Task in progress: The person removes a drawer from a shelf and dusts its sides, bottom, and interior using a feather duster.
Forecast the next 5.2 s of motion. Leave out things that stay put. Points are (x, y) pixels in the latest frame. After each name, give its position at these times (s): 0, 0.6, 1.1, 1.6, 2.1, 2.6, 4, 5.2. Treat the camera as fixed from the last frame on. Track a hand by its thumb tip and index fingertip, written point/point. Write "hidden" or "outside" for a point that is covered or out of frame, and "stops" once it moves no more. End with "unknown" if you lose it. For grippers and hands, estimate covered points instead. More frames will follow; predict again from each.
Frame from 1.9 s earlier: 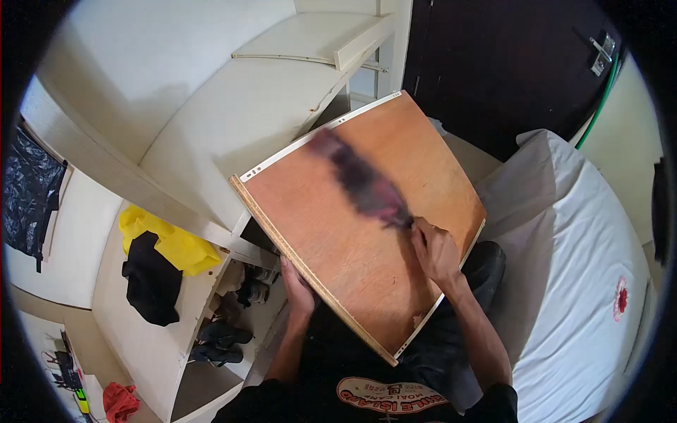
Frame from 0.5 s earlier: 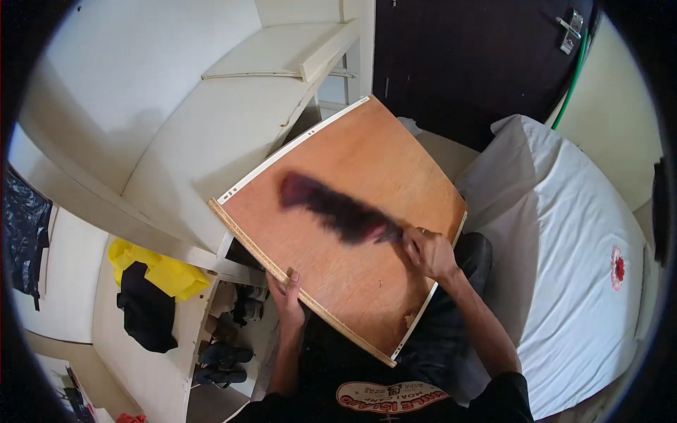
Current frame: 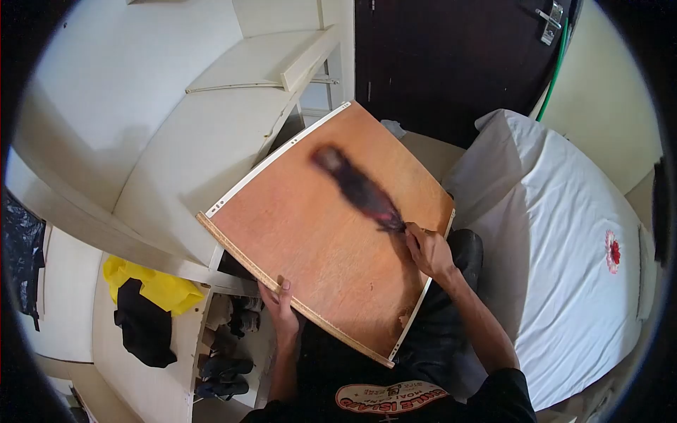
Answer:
dark red feather duster: (365, 195) (380, 190) (399, 179) (392, 171) (351, 170) (339, 169) (355, 152) (366, 157)
right hand: (413, 232)/(414, 227) (424, 227)/(425, 227) (424, 221)/(426, 221) (411, 217)/(412, 213) (399, 203)/(401, 201) (392, 194)/(394, 191) (396, 185)/(398, 184) (403, 197)/(407, 194)

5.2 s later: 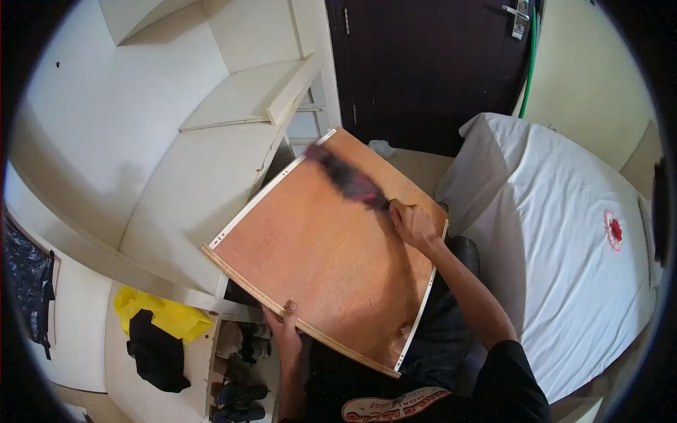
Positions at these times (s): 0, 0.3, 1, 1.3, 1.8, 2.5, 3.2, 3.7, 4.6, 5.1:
dark red feather duster: (352, 181) (368, 163) (356, 183) (335, 208) (393, 198) (371, 196) (379, 174) (372, 161) (394, 207) (421, 213)
left hand: (292, 305)/(268, 291) (292, 304)/(269, 291) (290, 303)/(268, 290) (283, 304)/(268, 294) (283, 304)/(268, 289) (283, 304)/(268, 290) (283, 303)/(268, 290) (284, 304)/(267, 292) (287, 305)/(269, 293) (333, 289)/(288, 265)
right hand: (391, 213)/(395, 210) (388, 199)/(391, 197) (393, 217)/(397, 213) (389, 237)/(391, 232) (416, 236)/(419, 234) (411, 226)/(414, 222) (396, 209)/(398, 208) (388, 193)/(389, 193) (412, 248)/(413, 247) (442, 260)/(442, 272)

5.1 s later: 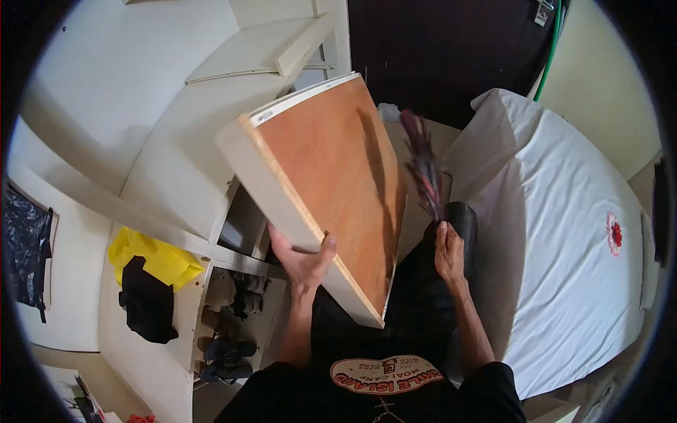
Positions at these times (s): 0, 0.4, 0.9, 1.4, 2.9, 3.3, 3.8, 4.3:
white drawer with plywood underside: (323, 190) (347, 144) (484, 164) (444, 211) (372, 213) (374, 214) (372, 219) (342, 189)
dark red feather duster: (424, 171) (544, 105) (586, 125) (559, 191) (432, 237) (415, 304) (423, 235) (454, 209)
left hand: (326, 236)/(283, 207) (377, 183)/(325, 140) (435, 237)/(440, 178) (431, 320)/(433, 295) (263, 224)/(267, 216) (271, 226)/(274, 220) (284, 230)/(280, 220) (233, 241)/(216, 221)
right hand: (442, 222)/(441, 235) (505, 141)/(501, 158) (548, 119)/(548, 93) (529, 228)/(529, 233) (480, 278)/(476, 271) (477, 306)/(472, 297) (474, 272)/(471, 266) (490, 266)/(488, 259)

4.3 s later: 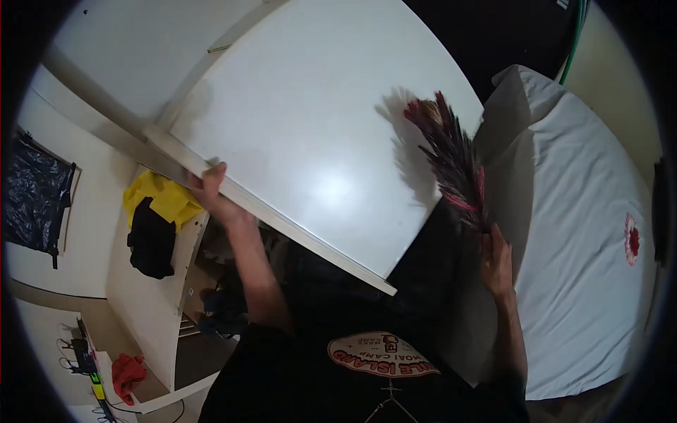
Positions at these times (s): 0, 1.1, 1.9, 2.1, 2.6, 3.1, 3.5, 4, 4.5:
white drawer with plywood underside: (326, 129) (350, 156) (337, 159) (341, 156) (346, 163) (343, 147) (343, 150) (350, 152) (349, 148)
dark red feather duster: (453, 167) (381, 175) (385, 177) (384, 171) (376, 188) (389, 183) (407, 171) (413, 185) (396, 223)
left hand: (217, 168)/(208, 154) (257, 197)/(249, 182) (246, 188)/(235, 175) (232, 181)/(237, 174) (240, 171)/(235, 168) (242, 193)/(232, 180) (239, 200)/(237, 187) (239, 198)/(239, 185) (246, 196)/(232, 179)
right hand: (488, 234)/(487, 227) (439, 223)/(438, 217) (435, 220)/(435, 221) (435, 219)/(433, 217) (444, 221)/(446, 217) (442, 227)/(445, 225) (442, 227)/(445, 224) (461, 235)/(462, 230) (455, 251)/(461, 240)

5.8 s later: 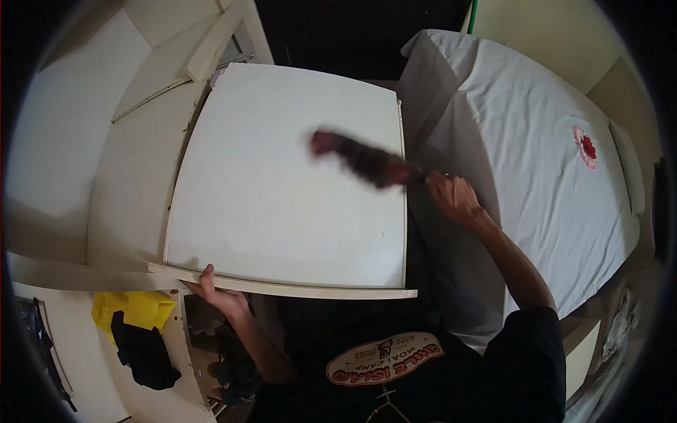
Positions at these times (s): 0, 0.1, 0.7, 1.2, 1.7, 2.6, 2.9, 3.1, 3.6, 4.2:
white drawer with plywood underside: (291, 174) (291, 175) (313, 185) (323, 201) (319, 197) stops
dark red feather duster: (372, 164) (402, 128) (382, 129) (372, 124) (371, 128) (405, 102) (395, 108) (404, 102) (390, 104) (397, 97)
left hand: (208, 271)/(185, 257) (208, 271)/(184, 257) (249, 295)/(226, 282) (303, 332)/(282, 319) (247, 342)/(237, 326) unknown
right hand: (433, 183)/(438, 178) (428, 175)/(433, 172) (437, 152)/(442, 157) (432, 149)/(434, 146) (429, 154)/(433, 152) (438, 134)/(443, 141) (437, 136)/(442, 143) (436, 134)/(442, 139) (431, 133)/(439, 138) (425, 133)/(430, 137)

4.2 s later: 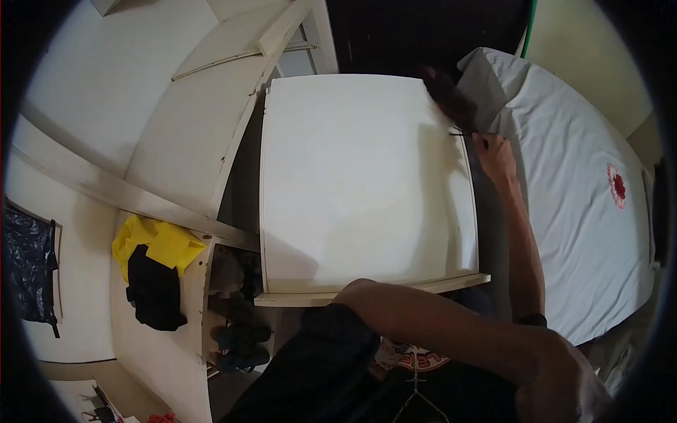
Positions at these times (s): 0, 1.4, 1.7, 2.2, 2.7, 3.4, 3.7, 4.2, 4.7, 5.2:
dark red feather duster: (452, 100) (422, 111) (411, 122) (403, 117) (415, 105) (390, 143) (387, 144) (353, 137) (353, 122) (288, 113)
right hand: (472, 136)/(476, 141) (466, 140)/(469, 144) (463, 142)/(466, 144) (452, 143)/(455, 146) (454, 139)/(457, 141) (448, 156)/(449, 156) (446, 149)/(448, 152) (414, 142)/(420, 143) (390, 190)/(390, 149) (447, 124)/(444, 114)

